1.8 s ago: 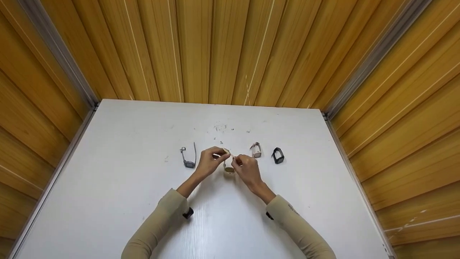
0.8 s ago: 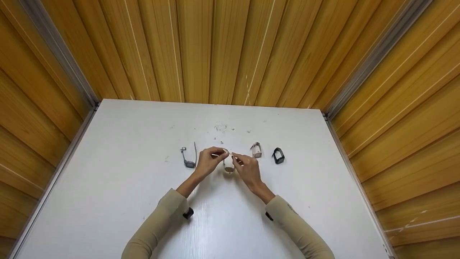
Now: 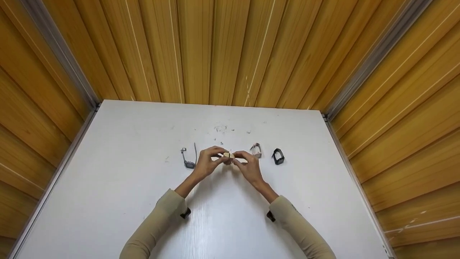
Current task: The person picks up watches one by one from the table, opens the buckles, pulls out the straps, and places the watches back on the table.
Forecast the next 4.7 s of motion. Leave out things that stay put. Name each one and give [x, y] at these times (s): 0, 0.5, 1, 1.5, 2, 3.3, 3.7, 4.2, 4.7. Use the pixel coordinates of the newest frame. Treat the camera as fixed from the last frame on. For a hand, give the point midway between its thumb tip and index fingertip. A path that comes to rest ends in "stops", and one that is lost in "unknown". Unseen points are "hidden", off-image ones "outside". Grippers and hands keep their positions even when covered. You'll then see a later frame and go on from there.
cream strap watch: [228, 158] [229, 161] [228, 172] [229, 170] [229, 176] [217, 163] [217, 163] [217, 163] [213, 159]
left hand: [233, 158] [231, 155] [232, 157] [224, 153] [225, 157] [214, 150] [212, 152] [222, 145] [246, 151]
right hand: [236, 159] [234, 158] [236, 161] [242, 161] [241, 162] [229, 153] [227, 154] [245, 150] [268, 148]

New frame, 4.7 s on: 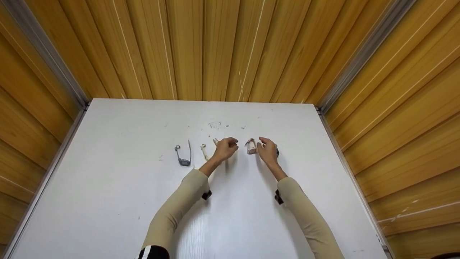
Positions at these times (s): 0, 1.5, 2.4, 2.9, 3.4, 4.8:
pink strap watch: [251, 147] [241, 153] [243, 144] [237, 144] [227, 148] [224, 152]
left hand: [241, 147] [241, 156] [243, 145] [238, 143] [228, 150] [227, 153]
right hand: [262, 143] [250, 152] [251, 139] [246, 139] [235, 147] [232, 152]

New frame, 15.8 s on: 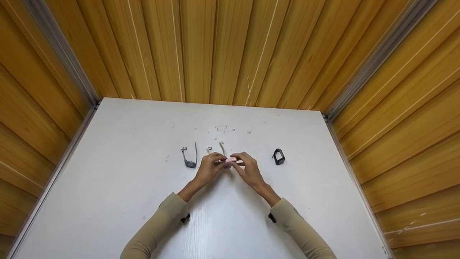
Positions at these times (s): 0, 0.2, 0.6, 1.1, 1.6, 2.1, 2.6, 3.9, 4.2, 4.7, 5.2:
right hand: [234, 162] [234, 161] [237, 160] [239, 159] [237, 161] [242, 158] [246, 155] [243, 155] [244, 154] [242, 155] [241, 157]

